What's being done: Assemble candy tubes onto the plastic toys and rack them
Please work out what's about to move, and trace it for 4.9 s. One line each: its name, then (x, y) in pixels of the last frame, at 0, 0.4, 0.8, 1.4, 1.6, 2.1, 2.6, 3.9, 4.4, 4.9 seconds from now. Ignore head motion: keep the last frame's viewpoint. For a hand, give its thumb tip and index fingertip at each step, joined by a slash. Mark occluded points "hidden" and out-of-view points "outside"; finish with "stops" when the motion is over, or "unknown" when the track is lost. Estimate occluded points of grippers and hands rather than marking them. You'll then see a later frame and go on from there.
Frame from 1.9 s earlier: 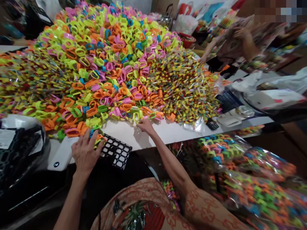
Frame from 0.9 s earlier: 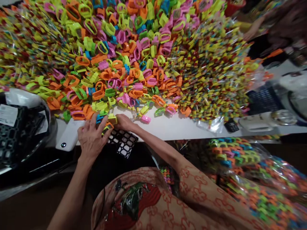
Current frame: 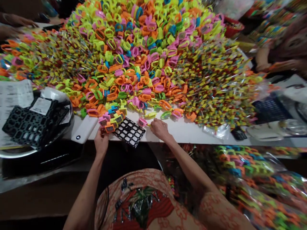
pink toy watch: (142, 123) (131, 124) (115, 130) (115, 130) (117, 131) hidden hidden hidden hidden hidden
yellow toy watch: (151, 116) (151, 116) (151, 116) (149, 114) (142, 123) (131, 122) (116, 118) hidden hidden hidden
pink toy watch: hidden hidden hidden hidden hidden hidden hidden (146, 107) (145, 113) (128, 117)
left hand: (108, 132)/(105, 126) (110, 130)/(110, 127) (112, 130)/(111, 128) (106, 130)/(102, 120) (121, 126)/(119, 119) (121, 126)/(120, 123) (123, 127)/(121, 119) (126, 122)/(125, 113) (123, 122)/(121, 112) (123, 122)/(122, 112)
right hand: (153, 128)/(151, 130) (123, 133)/(125, 133) (117, 135)/(116, 136) (151, 116)/(149, 114) (152, 128)/(151, 128) (125, 130)/(126, 127) (127, 126)/(126, 124) (122, 126)/(121, 124) (146, 118)/(147, 118) (124, 121)/(126, 122)

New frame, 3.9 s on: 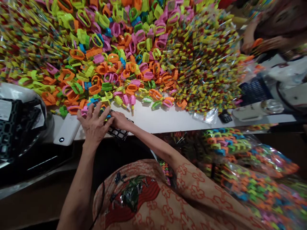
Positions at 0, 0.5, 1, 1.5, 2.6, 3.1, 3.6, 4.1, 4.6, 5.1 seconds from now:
black perforated plastic rack: (118, 131) (117, 127) (116, 128) (117, 131) (115, 130) (110, 123) (110, 117) (111, 115) (112, 122) (111, 127)
blue toy watch: (108, 117) (106, 118) (106, 118) hidden hidden (97, 114) (98, 115) (98, 112) (100, 114) (100, 115)
pink toy watch: (132, 100) (132, 107) (113, 113) (109, 117) hidden (99, 110) stops
pink toy watch: (125, 100) (125, 100) (125, 100) (125, 100) (118, 94) (122, 99) (106, 125) (101, 126) stops
orange toy watch: hidden hidden hidden hidden hidden (129, 96) (129, 96) (129, 96) (128, 96) (111, 111)
left hand: (112, 119)/(109, 109) (109, 119)/(105, 108) (109, 119)/(106, 108) (111, 120)/(109, 113) (109, 118)/(107, 108) (96, 115)/(94, 104) (96, 119)/(94, 109) (95, 123)/(92, 108) (105, 125)/(103, 121) (105, 126)/(102, 121)
right hand: (110, 123)/(108, 120) (135, 112)/(136, 111) (111, 118)/(113, 118) (115, 115)/(112, 112) (120, 104)/(115, 104) (121, 113)/(121, 113) (105, 131)/(108, 130) (106, 131)/(104, 131) (131, 107)/(130, 107) (108, 122)/(107, 120)

